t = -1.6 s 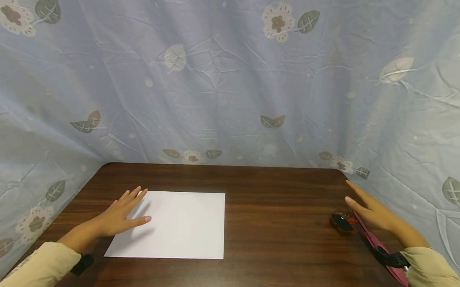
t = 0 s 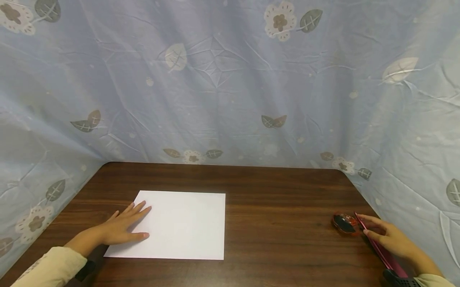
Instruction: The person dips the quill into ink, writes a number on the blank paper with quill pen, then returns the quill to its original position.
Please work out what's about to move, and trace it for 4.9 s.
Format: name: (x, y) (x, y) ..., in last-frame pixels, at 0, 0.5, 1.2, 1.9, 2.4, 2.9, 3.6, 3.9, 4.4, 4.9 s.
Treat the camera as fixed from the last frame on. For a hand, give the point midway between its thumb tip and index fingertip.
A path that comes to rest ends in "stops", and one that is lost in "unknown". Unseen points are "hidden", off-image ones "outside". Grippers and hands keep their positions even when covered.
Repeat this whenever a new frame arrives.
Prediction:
pink feather quill pen: (382, 250) (382, 251) (377, 246) (370, 233) (372, 225) (379, 225) (401, 223) (397, 221) (393, 222) (384, 217)
right hand: (358, 222) (357, 225) (358, 218) (364, 208) (361, 208) (361, 208) (361, 208) (358, 212) (356, 217) (350, 218)

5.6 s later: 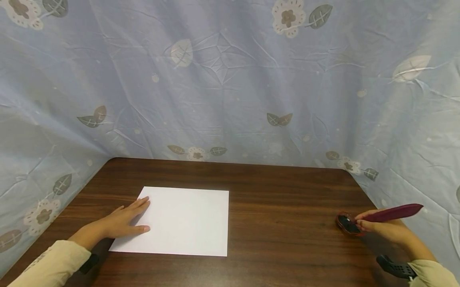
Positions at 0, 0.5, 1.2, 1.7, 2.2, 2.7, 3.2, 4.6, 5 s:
pink feather quill pen: (387, 214) (386, 213) (384, 212) (385, 214) (374, 205) (337, 195) (296, 193) (240, 200) (238, 201)
right hand: (354, 220) (353, 220) (352, 220) (352, 218) (339, 204) (303, 193) (266, 190) (220, 200) (219, 202)

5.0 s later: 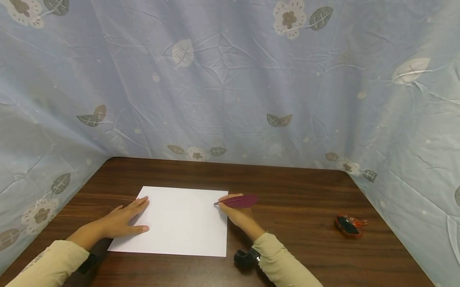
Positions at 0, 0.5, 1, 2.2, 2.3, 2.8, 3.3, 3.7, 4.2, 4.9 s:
pink feather quill pen: (237, 202) (236, 203) (235, 203) (221, 213) (221, 215) (223, 219) (229, 223) (235, 223) (241, 219) (238, 214)
right hand: (218, 202) (219, 203) (216, 204) (203, 216) (203, 218) (203, 225) (209, 232) (215, 232) (222, 229) (219, 218)

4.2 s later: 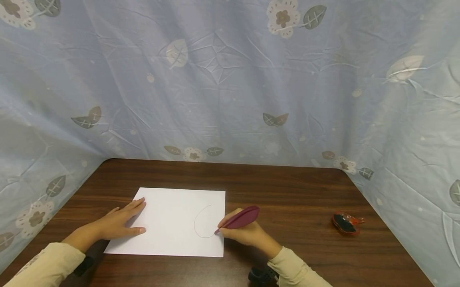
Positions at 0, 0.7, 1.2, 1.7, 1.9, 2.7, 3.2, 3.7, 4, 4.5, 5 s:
pink feather quill pen: (238, 219) (235, 214) (226, 213) (217, 218) (217, 219) (235, 205) (254, 197) (292, 192) (309, 195) (330, 200) (344, 204)
right hand: (219, 229) (215, 219) (207, 218) (199, 223) (199, 224) (212, 204) (231, 193) (264, 186) (282, 187) (305, 195) (323, 195)

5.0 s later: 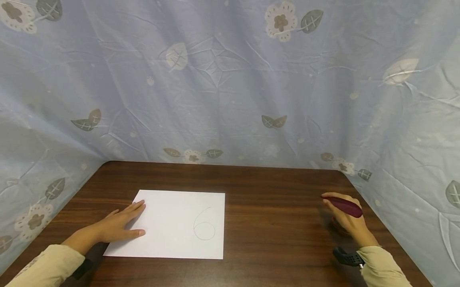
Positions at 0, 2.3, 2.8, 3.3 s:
pink feather quill pen: (343, 205) (368, 238) (377, 250) hidden
right hand: (322, 196) (361, 211) (361, 226) unknown

